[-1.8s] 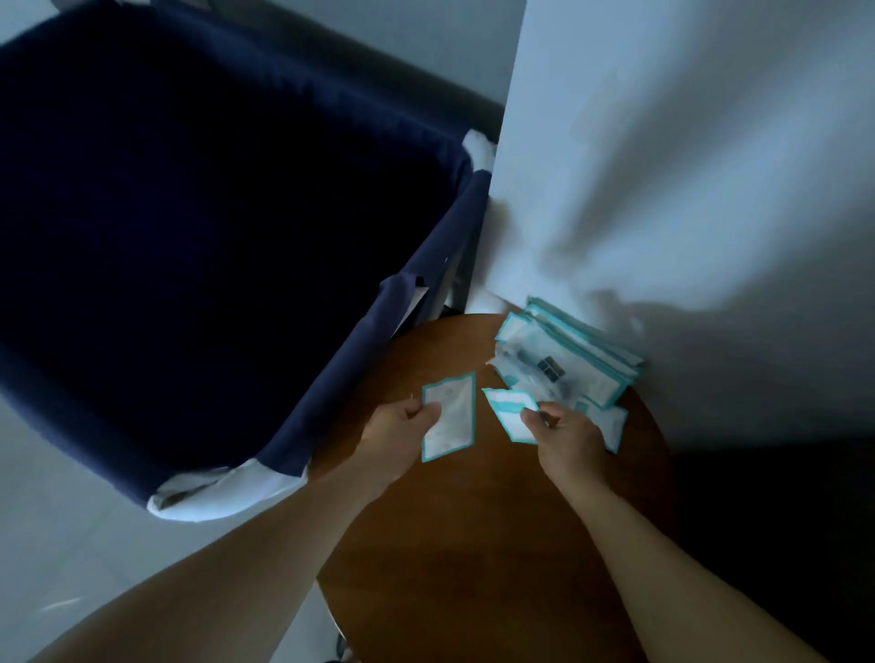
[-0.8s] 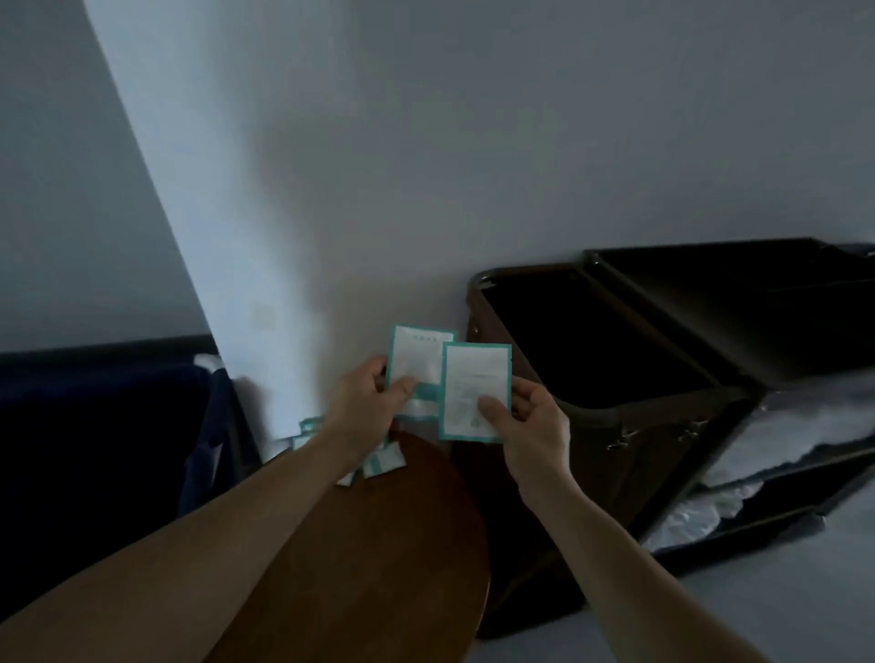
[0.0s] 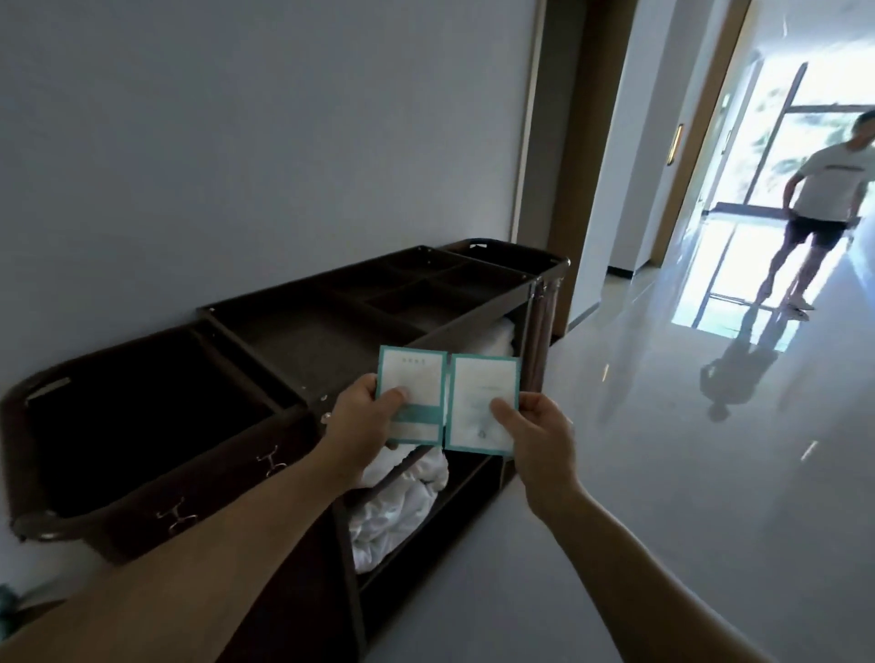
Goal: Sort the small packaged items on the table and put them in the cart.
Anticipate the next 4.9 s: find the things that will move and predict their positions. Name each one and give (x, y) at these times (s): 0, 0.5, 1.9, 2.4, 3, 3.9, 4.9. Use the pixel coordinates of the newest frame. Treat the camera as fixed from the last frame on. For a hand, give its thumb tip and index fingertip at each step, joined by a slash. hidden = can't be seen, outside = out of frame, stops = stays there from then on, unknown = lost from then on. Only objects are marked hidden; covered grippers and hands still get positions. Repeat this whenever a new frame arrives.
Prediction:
small white-teal sachet: (483, 405) (518, 335) (347, 292) (341, 303) (337, 305) (337, 305) hidden
small white-teal sachet: (412, 395) (469, 325) (320, 287) (319, 285) (357, 280) (359, 295) hidden
left hand: (400, 391)/(402, 393) (460, 323)/(463, 322) (304, 283)/(308, 289) (304, 281)/(308, 287) (322, 270)/(325, 275) (305, 295)/(302, 301) outside
right hand: (492, 404)/(501, 402) (530, 335)/(531, 339) (347, 290)/(351, 291) (339, 297)/(349, 297) (356, 282)/(363, 282) (334, 272)/(334, 269) outside

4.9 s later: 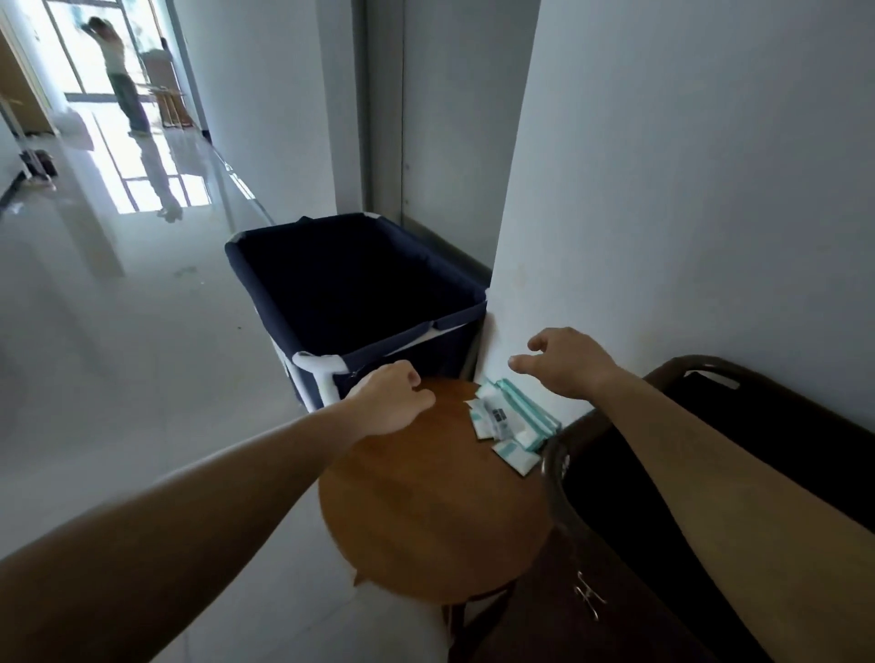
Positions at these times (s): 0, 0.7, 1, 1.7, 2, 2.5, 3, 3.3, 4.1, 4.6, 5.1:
small white-teal sachet: (483, 422) (483, 422) (483, 422) (483, 422) (464, 449) (453, 452) (457, 438) (457, 433) (472, 373) (591, 334) outside
small white-teal sachet: (517, 455) (517, 455) (517, 455) (517, 455) (517, 455) (517, 455) (513, 464) (509, 469) (493, 403) (604, 374) hidden
left hand: (427, 392)/(416, 386) (442, 361)/(435, 366) (441, 389)/(437, 385) (451, 423)/(447, 422) (455, 429)/(453, 422) (450, 431)/(448, 423) (450, 435)/(448, 430) (451, 431)/(453, 426) (465, 358)/(469, 359) (560, 308)/(563, 306) outside
right hand: (507, 360)/(526, 347) (469, 361)/(481, 364) (461, 420)/(481, 420) (453, 460)/(464, 455) (460, 456)/(475, 446) (457, 459)/(469, 447) (510, 466)/(530, 471) (497, 466)/(529, 479) (492, 404)/(503, 399) (619, 356)/(629, 364) unknown

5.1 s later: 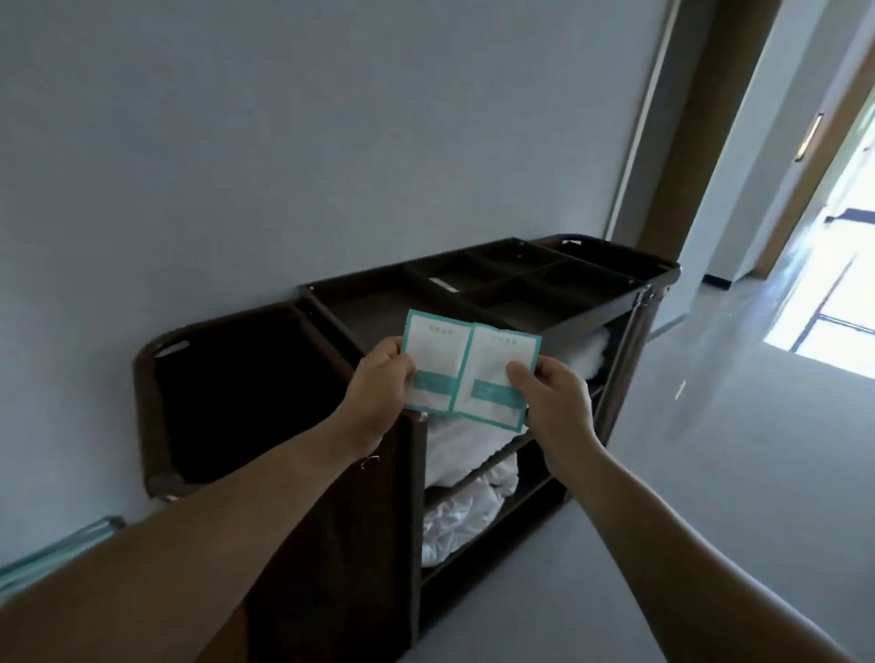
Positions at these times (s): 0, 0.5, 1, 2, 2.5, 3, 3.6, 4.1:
small white-teal sachet: (435, 362) (577, 299) (606, 284) (423, 267) (431, 263) (458, 253) (456, 283) hidden
small white-teal sachet: (496, 377) (653, 322) (659, 295) (451, 282) (447, 288) (466, 271) (466, 271) hidden
left hand: (408, 364)/(428, 352) (556, 298)/(566, 293) (592, 278)/(597, 278) (411, 263)/(412, 264) (420, 260)/(421, 262) (443, 248)/(441, 250) (424, 272)/(424, 273) (420, 284)/(405, 285)
right hand: (511, 362)/(506, 369) (671, 311)/(665, 311) (670, 286)/(674, 286) (454, 276)/(456, 280) (452, 279)/(456, 272) (459, 251)/(458, 253) (466, 279)/(465, 279) (434, 267)/(430, 261)

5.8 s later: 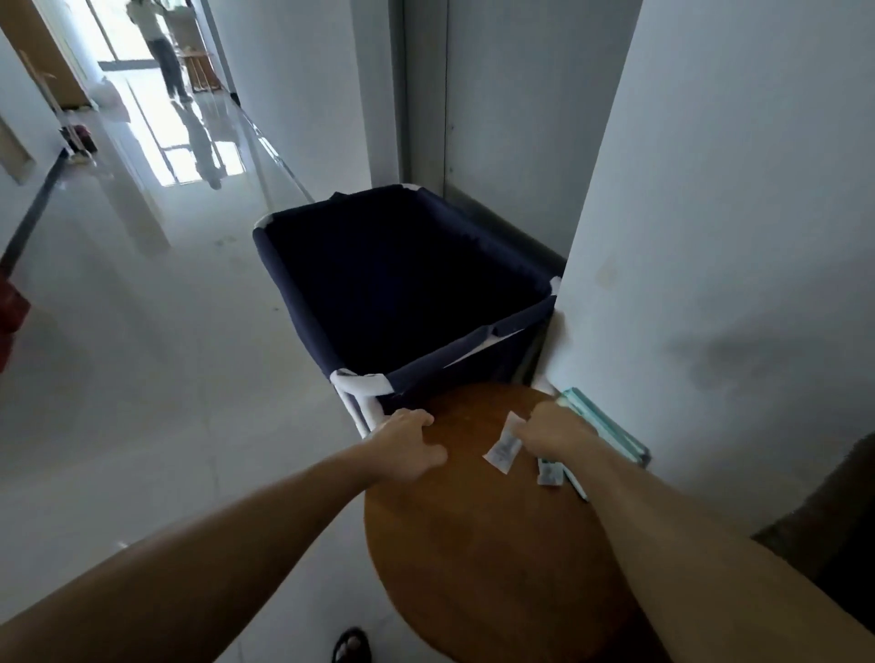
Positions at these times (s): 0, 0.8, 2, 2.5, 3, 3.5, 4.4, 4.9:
translucent razor packet: (506, 443) (512, 433) (499, 433) (518, 375) (657, 383) hidden hidden hidden
translucent razor packet: (550, 472) (550, 472) (543, 463) (554, 402) (701, 432) hidden hidden hidden
left hand: (445, 451)/(431, 415) (468, 444)/(472, 426) (502, 431)/(506, 434) (519, 378)/(517, 382) (675, 401)/(681, 407) unknown
right hand: (518, 424)/(530, 436) (495, 443)/(534, 431) (538, 475)/(542, 478) (549, 412)/(557, 414) (744, 416)/(799, 408) unknown

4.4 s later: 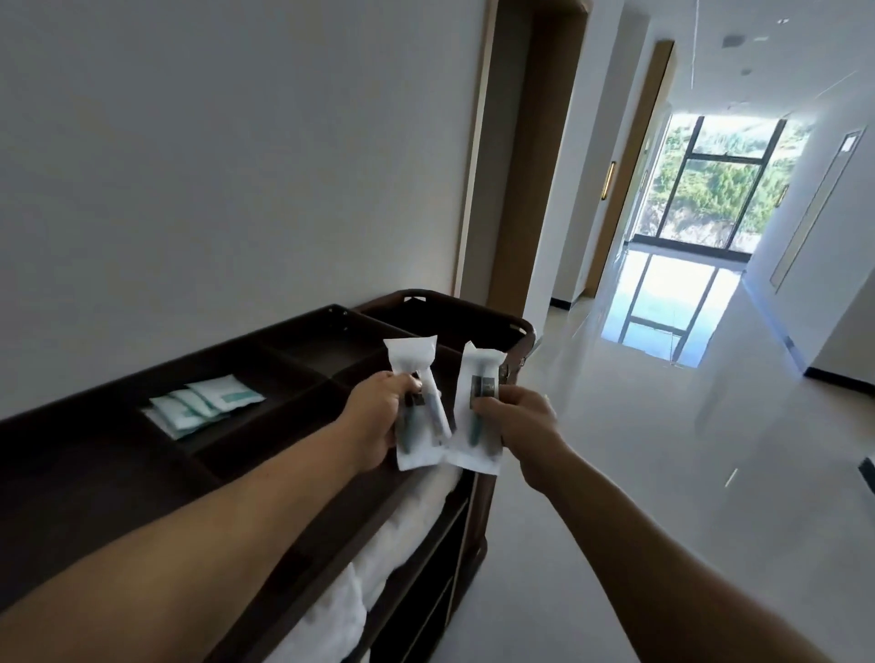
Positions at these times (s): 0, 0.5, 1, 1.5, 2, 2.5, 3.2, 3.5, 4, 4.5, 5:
translucent razor packet: (417, 402) (403, 337) (315, 316) (290, 324) (317, 304) (332, 344) (357, 334) (357, 334) hidden hidden hidden
translucent razor packet: (477, 407) (438, 335) (333, 328) (296, 360) (333, 335) (333, 335) (333, 335) (333, 335) hidden hidden hidden
left hand: (414, 392)/(421, 393) (380, 326)/(391, 330) (281, 329)/(282, 329) (255, 342)/(254, 345) (278, 321)/(277, 326) (271, 329)/(275, 333) (259, 354)/(260, 360) (188, 439)/(138, 450) unknown
right hand: (476, 404)/(471, 401) (429, 336)/(428, 338) (319, 334)/(322, 337) (278, 368)/(282, 371) (296, 331)/(297, 336) (319, 360)/(328, 363) (297, 335)/(304, 338) (214, 409)/(191, 391) unknown

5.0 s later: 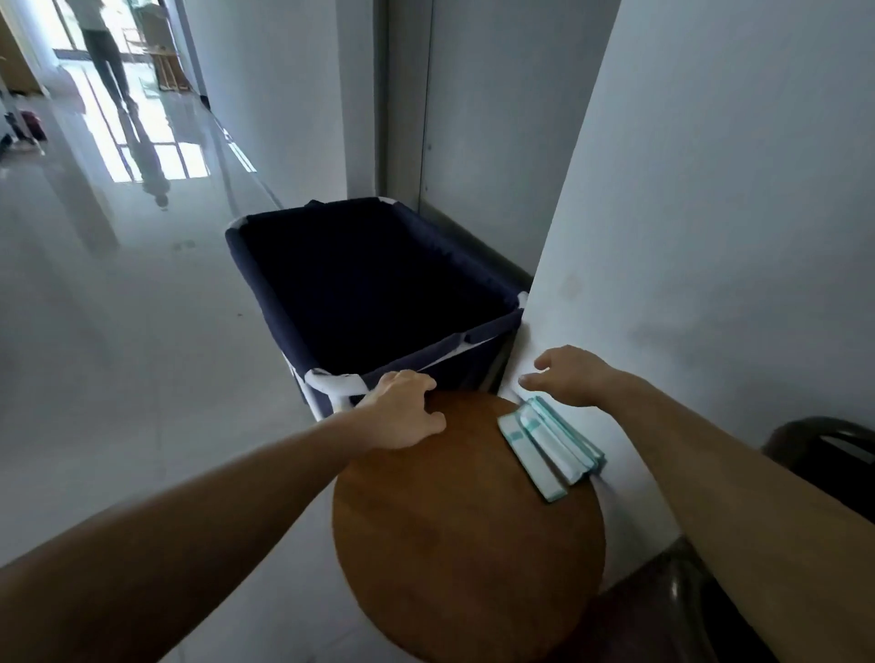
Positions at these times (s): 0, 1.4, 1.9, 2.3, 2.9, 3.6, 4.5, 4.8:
long white-teal packet: (532, 458) (523, 459) (498, 445) (466, 447) (486, 382) (792, 490) hidden hidden
long white-teal packet: hidden hidden (501, 454) (492, 466) (525, 396) outside hidden hidden
left hand: (442, 416)/(432, 378) (507, 448)/(496, 448) (506, 441)/(503, 448) (472, 436)/(473, 438) (488, 370)/(490, 374) (818, 468)/(830, 484) unknown
right hand: (518, 380)/(535, 379) (528, 478)/(541, 480) (501, 461)/(509, 461) (490, 479)/(507, 481) (517, 409)/(521, 403) outside unknown

